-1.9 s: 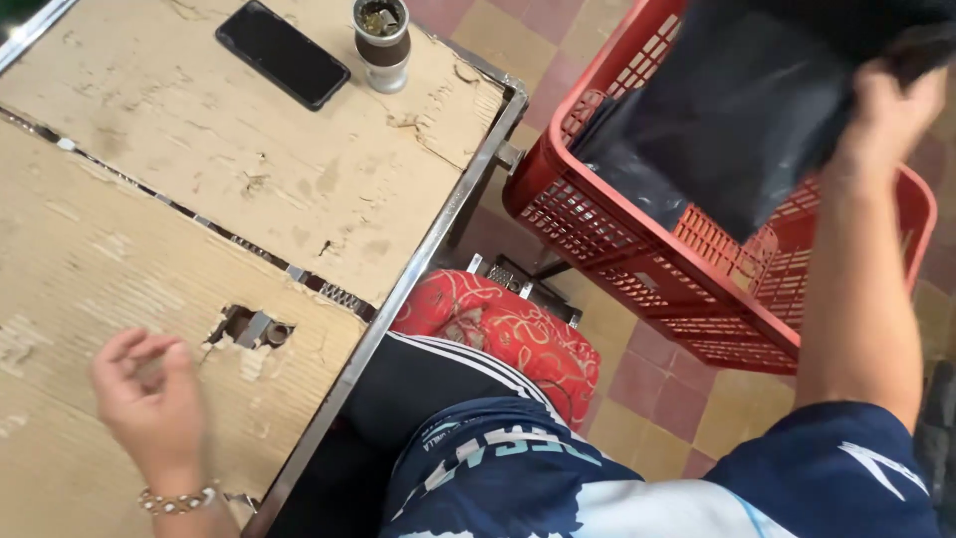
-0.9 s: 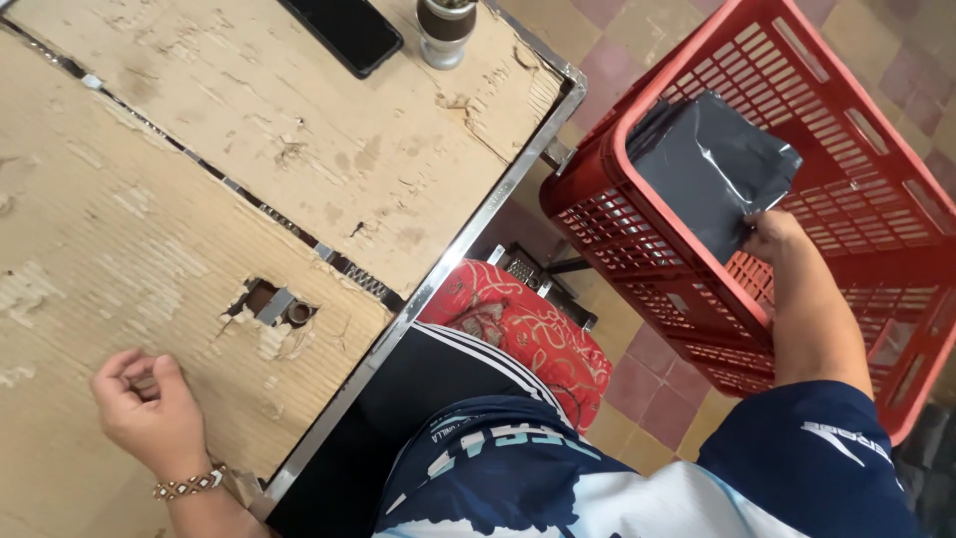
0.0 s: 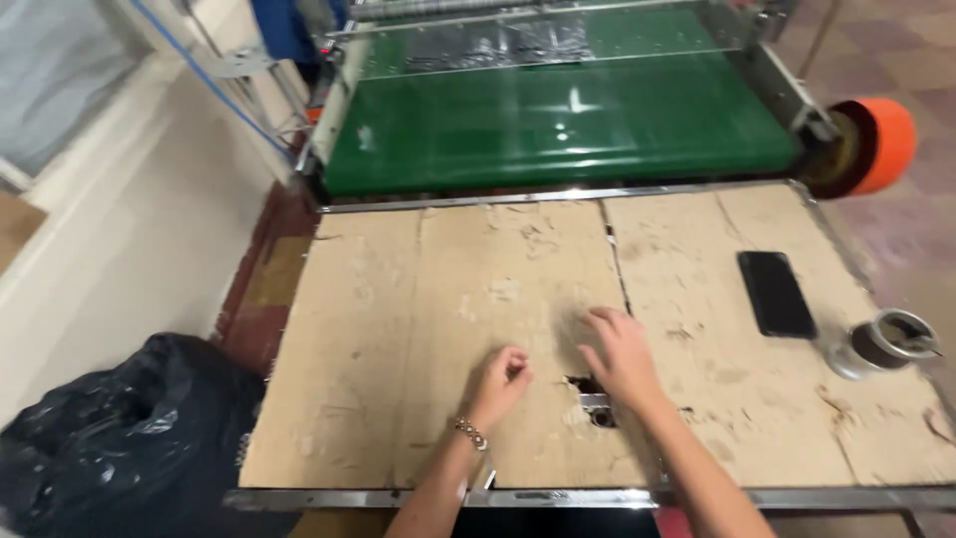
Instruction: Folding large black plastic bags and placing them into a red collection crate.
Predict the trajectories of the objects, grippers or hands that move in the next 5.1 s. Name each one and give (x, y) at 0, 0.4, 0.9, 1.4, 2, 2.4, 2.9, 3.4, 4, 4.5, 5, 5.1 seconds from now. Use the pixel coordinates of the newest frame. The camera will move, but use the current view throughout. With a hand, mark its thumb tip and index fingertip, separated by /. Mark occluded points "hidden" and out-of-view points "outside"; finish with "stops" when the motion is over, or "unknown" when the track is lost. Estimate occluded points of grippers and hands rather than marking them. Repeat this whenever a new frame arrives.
black plastic bag bundle: (497, 42) (497, 42) (497, 42) (497, 42) (497, 42) (497, 42) (497, 42) (497, 42) (497, 42) (497, 42) (497, 42) (518, 90)
left hand: (528, 371)/(524, 355) (493, 335)/(489, 335) (490, 337)/(487, 338) (489, 336)/(486, 339) (489, 337)/(486, 339) (490, 337)/(486, 339) (490, 337)/(487, 339) (489, 337)/(486, 339) (510, 300)/(506, 295) (490, 203)/(491, 217) (473, 185)/(486, 196) (461, 194)/(475, 204)
right hand: (581, 347)/(581, 318) (542, 350)/(549, 322) (541, 350)/(548, 322) (542, 349)/(547, 323) (543, 349)/(548, 322) (544, 349)/(548, 323) (544, 349)/(549, 323) (544, 348)/(549, 322) (623, 331)/(632, 316) (612, 336)/(621, 319) stops

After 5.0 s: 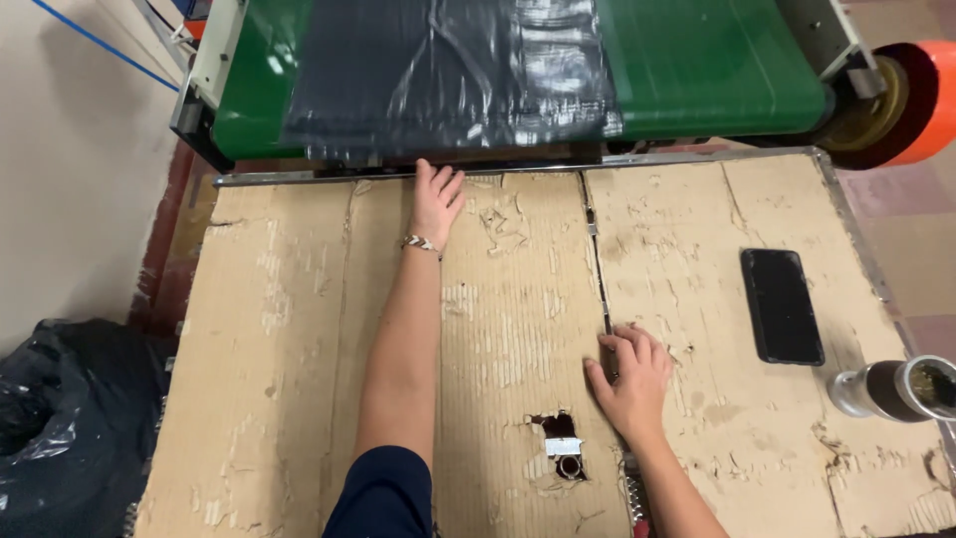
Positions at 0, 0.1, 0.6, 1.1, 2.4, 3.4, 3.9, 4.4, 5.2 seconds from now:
black plastic bag bundle: (453, 72) (450, 88) (455, 216) (432, 460) (444, 366) (445, 359) (446, 350) (453, 351) (463, 405)
left hand: (417, 158)/(437, 164) (403, 169)/(424, 177) (366, 385)/(331, 360) unknown
right hand: (587, 362)/(601, 343) (590, 364)/(603, 346) (597, 353)/(667, 314) outside (661, 467)/(668, 454) (531, 366)/(545, 309) (563, 221)/(600, 212) (580, 189)/(589, 182) (620, 267)/(595, 242)

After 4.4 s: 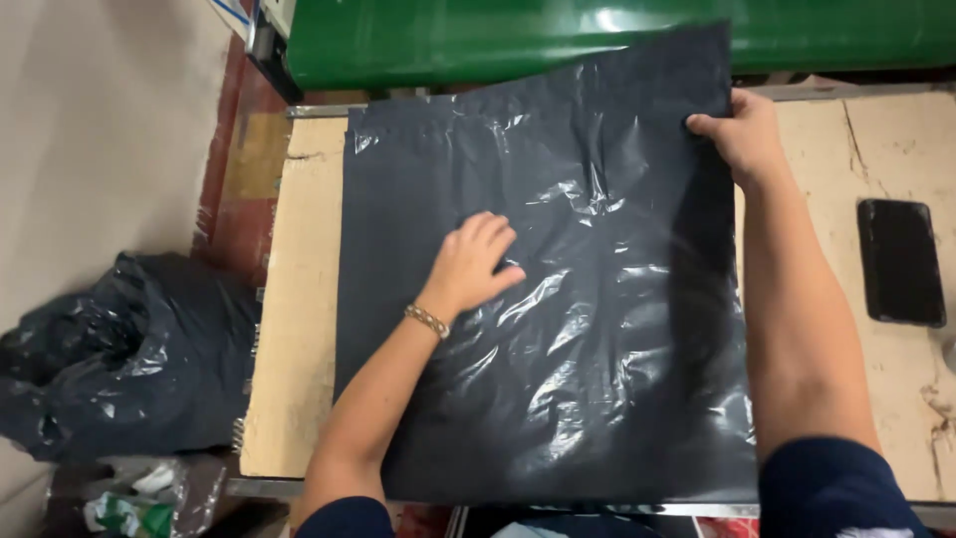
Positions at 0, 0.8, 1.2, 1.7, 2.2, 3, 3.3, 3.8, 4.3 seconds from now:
black plastic bag bundle: (541, 291) (548, 344) (557, 315) (557, 341) (573, 350) (559, 324) (552, 331) (588, 392) (644, 352)
left hand: (517, 272)/(507, 233) (354, 224)/(366, 200) (370, 198)/(367, 185) (370, 389)/(371, 408) (576, 406)/(575, 362) (509, 312)/(479, 261) (410, 371)/(370, 319) (518, 511)/(498, 490) (523, 353)/(512, 357)
right hand: (691, 124)/(703, 116) (724, 212)/(698, 185) (743, 177)/(739, 171) (731, 405)/(735, 409) (540, 421)/(550, 354) (581, 308)/(614, 258) (675, 306)/(724, 263) (529, 510)/(519, 472) (634, 448)/(634, 430)

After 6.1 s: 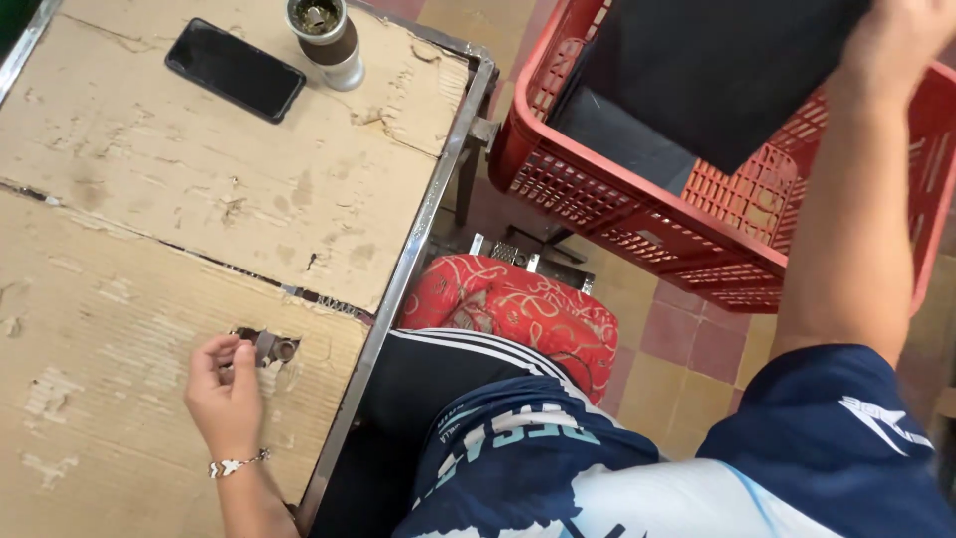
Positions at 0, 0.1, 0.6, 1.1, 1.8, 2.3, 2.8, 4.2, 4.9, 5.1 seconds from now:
black plastic bag bundle: hidden (678, 75) (656, 106) (656, 102) (649, 95) hidden hidden hidden hidden hidden
left hand: (242, 347)/(236, 340) (246, 348)/(241, 343) (250, 350)/(247, 345) (249, 350)/(246, 346) (251, 360)/(252, 354) (130, 465)/(128, 461) (132, 464)/(130, 465) (126, 473)/(131, 470) (134, 468)/(53, 499) (122, 500)/(62, 517)

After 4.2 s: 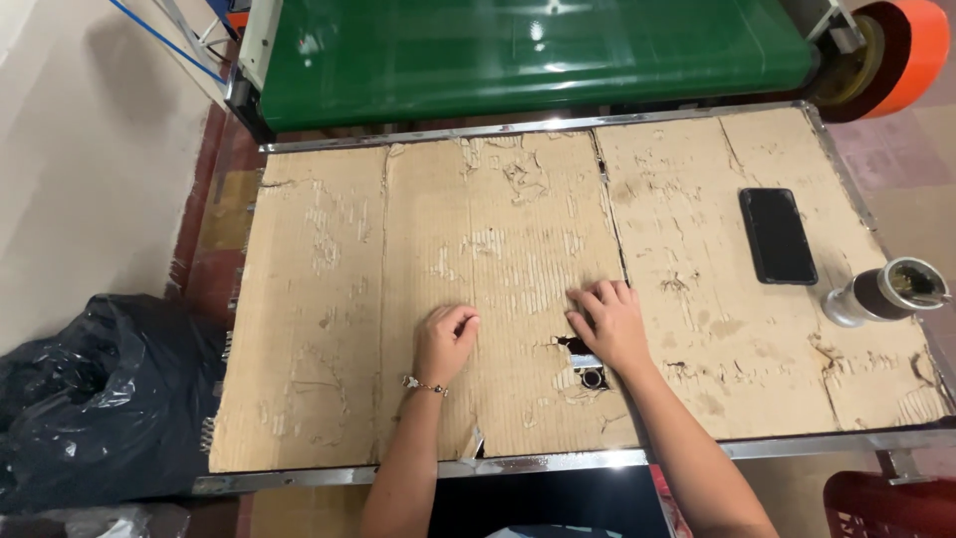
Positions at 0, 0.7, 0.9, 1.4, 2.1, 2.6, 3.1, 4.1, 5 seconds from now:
black plastic bag bundle: hidden hidden hidden hidden hidden hidden hidden (482, 107) (504, 280)
left hand: (474, 318)/(477, 320) (473, 318)/(442, 283) (446, 320)/(428, 292) (378, 317)/(401, 286) (430, 322)/(409, 289) (453, 239)/(455, 227) (452, 147)/(465, 159) (398, 140)/(399, 162) (359, 190)/(335, 204)
right hand: (569, 316)/(570, 298) (569, 316)/(571, 298) (567, 316)/(570, 299) (563, 315)/(566, 298) (564, 317)/(566, 298) (566, 315)/(567, 298) (568, 309)/(566, 297) (585, 297)/(586, 289) (716, 312)/(708, 297)

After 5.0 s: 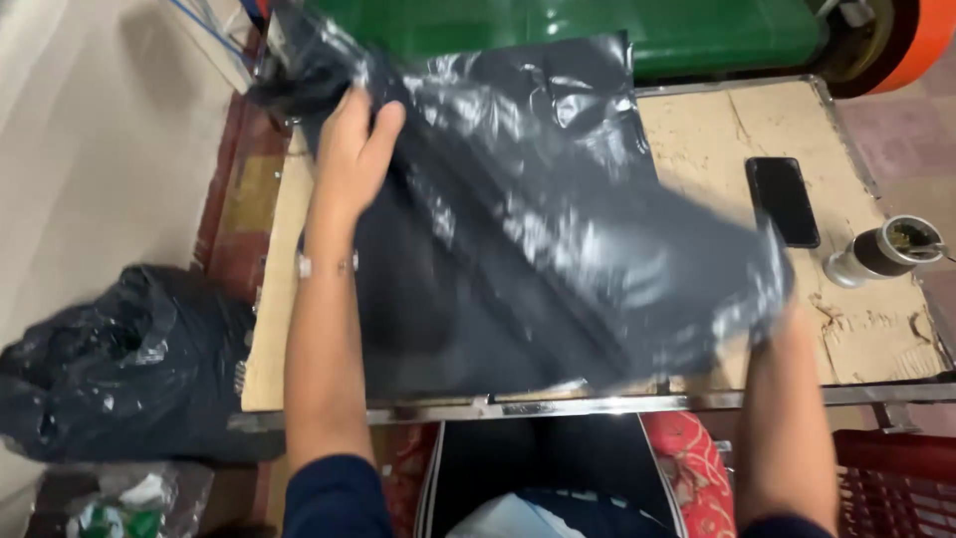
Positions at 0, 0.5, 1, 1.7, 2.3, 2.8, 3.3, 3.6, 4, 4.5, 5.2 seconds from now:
black plastic bag bundle: (515, 224) (505, 204) (515, 249) (528, 235) (515, 240) (509, 242) (522, 275) (522, 279) (521, 278) (536, 290) (517, 273)
left hand: (388, 117)/(364, 135) (361, 320)/(348, 332) (354, 364)/(342, 355) (436, 338)/(408, 301) (504, 226)/(497, 191) (503, 217)/(494, 186) (379, 200)/(366, 191) (352, 218)/(344, 197) (480, 207)/(467, 171) (380, 185)/(384, 182) (347, 323)/(356, 325)
right hand: (717, 262)/(709, 249) (701, 302)/(705, 279) (710, 366)/(717, 347) (578, 347)/(599, 294) (565, 170)/(583, 144) (620, 126)/(634, 116) (649, 192)/(645, 183) (658, 208)/(648, 195) (534, 198)/(532, 166) (642, 172)/(638, 163) (677, 305)/(674, 311)

